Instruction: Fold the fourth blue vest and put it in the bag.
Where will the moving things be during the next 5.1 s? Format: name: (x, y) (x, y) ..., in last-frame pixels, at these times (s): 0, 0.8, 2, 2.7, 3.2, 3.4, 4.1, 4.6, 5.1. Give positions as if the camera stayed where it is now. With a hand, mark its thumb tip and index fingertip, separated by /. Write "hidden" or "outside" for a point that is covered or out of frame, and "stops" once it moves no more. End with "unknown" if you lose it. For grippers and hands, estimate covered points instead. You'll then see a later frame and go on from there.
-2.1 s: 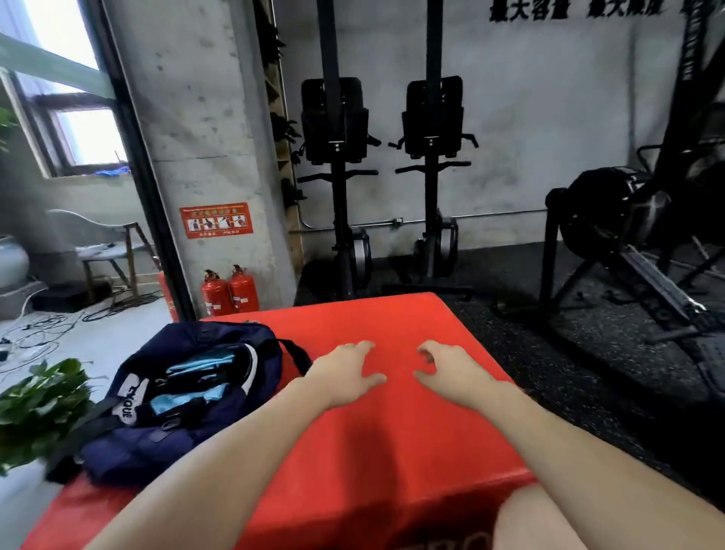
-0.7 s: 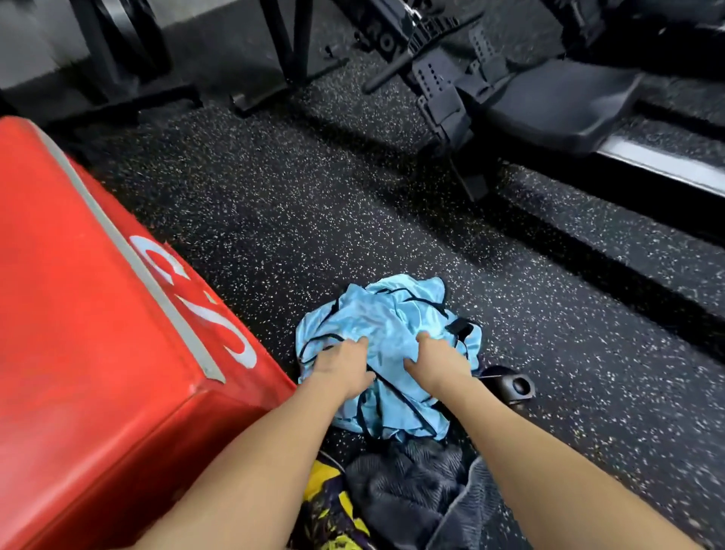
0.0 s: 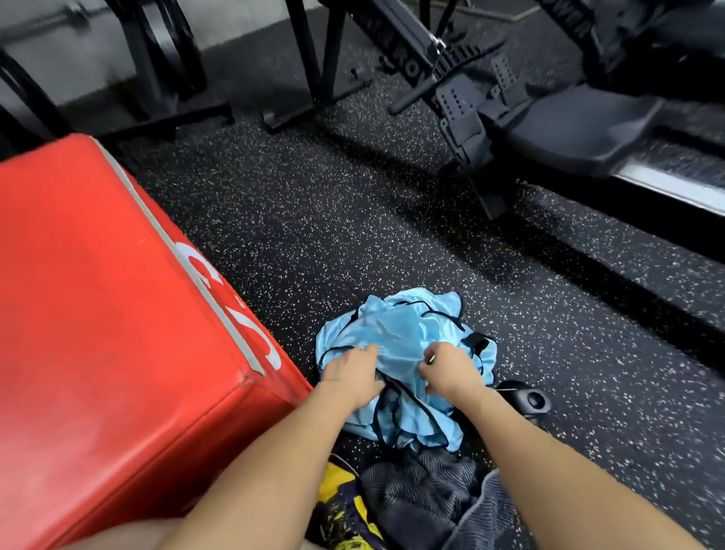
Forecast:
light blue vest with black trim: (403, 354) (377, 332) outside (48, 433) (30, 446) (8, 452) (4, 443) (27, 430) (13, 429)
left hand: (383, 380)/(375, 351) (311, 258)/(278, 244) unknown
right hand: (424, 367)/(425, 370) (323, 144)/(324, 147) unknown

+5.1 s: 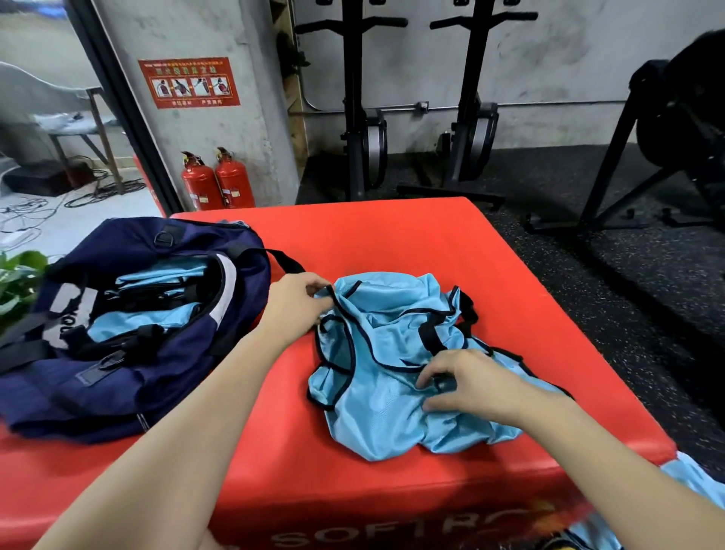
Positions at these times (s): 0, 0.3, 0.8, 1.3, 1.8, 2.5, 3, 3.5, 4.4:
light blue vest with black trim: (406, 363) (402, 359) (394, 345) (379, 359) (375, 355) (380, 355) (381, 357) (384, 341) (426, 229)
left hand: (332, 301)/(333, 294) (312, 306)/(317, 283) (344, 316)/(340, 277) (271, 294)/(282, 263) (433, 388)/(412, 341) (388, 336)/(391, 315) (375, 325)/(387, 306) (359, 284)/(394, 276) outside
right hand: (421, 409)/(417, 390) (403, 345)/(404, 345) (404, 313)/(408, 304) (453, 346)/(445, 339) (436, 356)/(421, 355) (417, 320)/(421, 308) (417, 336)/(399, 308) (413, 281)/(412, 279) outside

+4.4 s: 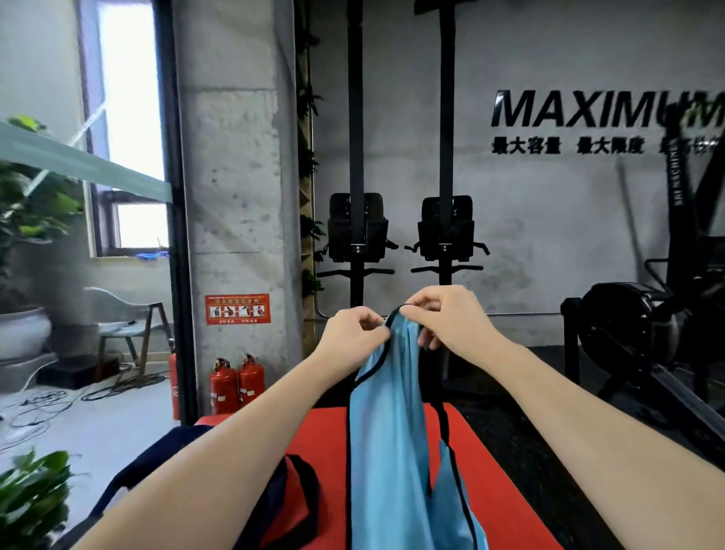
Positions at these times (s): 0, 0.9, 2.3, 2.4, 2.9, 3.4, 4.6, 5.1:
light blue vest with black trim: (397, 454) outside outside outside outside outside (392, 452) (382, 539)
left hand: (386, 331)/(386, 331) (407, 514)/(418, 489) outside/(427, 522) outside/(431, 541) (422, 533)/(419, 529) (358, 467)/(361, 460) (316, 313)/(324, 313) (333, 516)/(339, 502)
right hand: (403, 309)/(406, 313) (431, 504)/(421, 496) outside/(472, 549) outside/(452, 538) (460, 516)/(455, 512) (490, 438)/(485, 437) (461, 322)/(463, 330) (434, 519)/(436, 509)

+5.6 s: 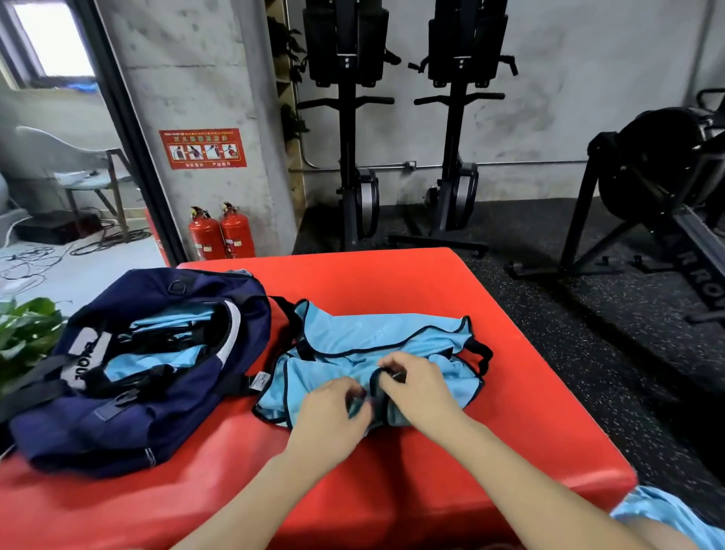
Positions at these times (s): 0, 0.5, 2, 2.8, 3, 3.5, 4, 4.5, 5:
light blue vest with black trim: (372, 363) (371, 373) (384, 418) (377, 410) (377, 413) (380, 408) (386, 417) (387, 425) (390, 429)
left hand: (367, 402)/(362, 399) (354, 387)/(356, 377) (258, 491)/(276, 484) (358, 352)/(359, 341) (354, 351)/(351, 352) (323, 332)/(338, 325) (295, 379)/(308, 380) (273, 474)/(292, 473) (296, 544)/(292, 506)
right hand: (383, 378)/(377, 374) (394, 386)/(385, 379) (528, 440)/(507, 432) (388, 352)/(379, 336) (392, 346)/(391, 340) (428, 326)/(420, 323) (466, 353)/(463, 350) (494, 466)/(485, 459) (495, 520)/(487, 487)

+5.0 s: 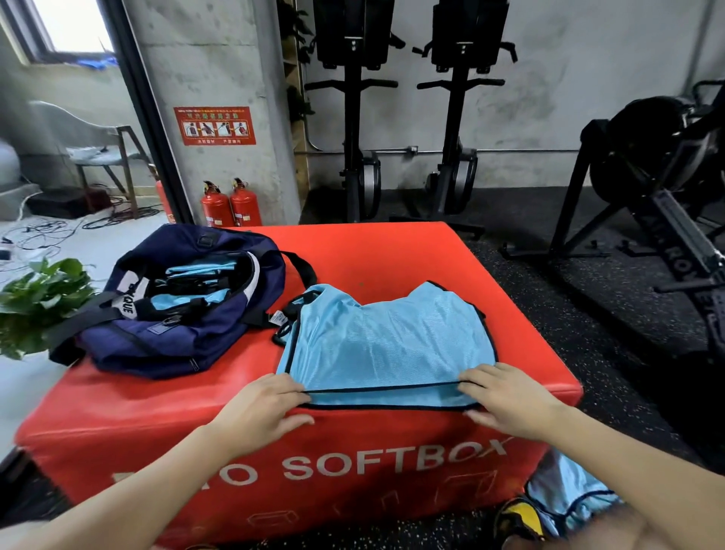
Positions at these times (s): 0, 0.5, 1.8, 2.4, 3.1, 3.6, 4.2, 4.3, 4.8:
light blue vest with black trim: (387, 346) (387, 336) (411, 139) (414, 125) (420, 80) (407, 155) (393, 58) (389, 69) (403, 307)
left hand: (314, 419)/(309, 400) (310, 393)/(313, 392) outside outside outside outside outside outside (290, 377)/(318, 377)
right hand: (468, 412)/(463, 393) (470, 379)/(475, 382) outside outside outside outside outside outside (520, 378)/(505, 377)

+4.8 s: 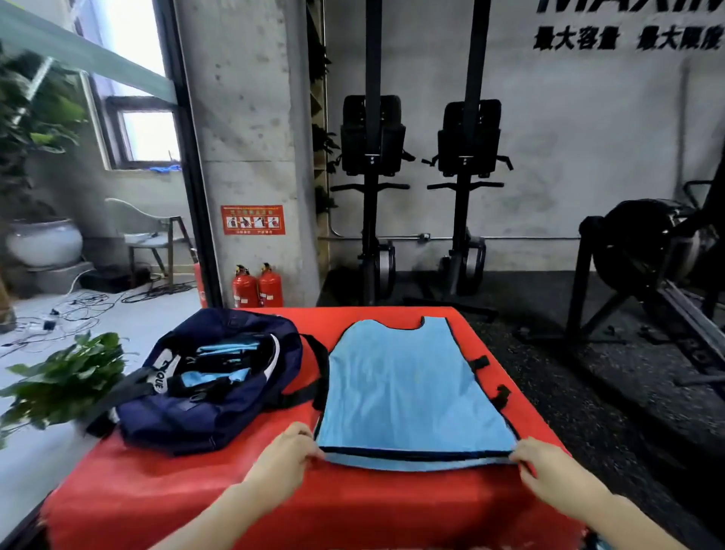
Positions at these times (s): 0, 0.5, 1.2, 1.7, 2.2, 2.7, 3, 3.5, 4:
light blue vest with black trim: (408, 391) (415, 414) (402, 400) (405, 388) (394, 369) stops
left hand: (298, 459)/(325, 459) (309, 493)/(326, 496) (347, 365)/(351, 353) (352, 329)/(353, 323) (343, 313)/(343, 307) (341, 308)/(340, 303) (342, 308)/(339, 302) (347, 306)/(343, 306) (341, 312)/(342, 304)
right hand: (524, 471)/(510, 470) (523, 486)/(557, 497) (384, 357)/(409, 368) (359, 328)/(364, 326) (365, 314)/(365, 315) (352, 324)/(355, 319) (354, 311)/(356, 307) (351, 313)/(348, 307) (350, 316)/(345, 314)

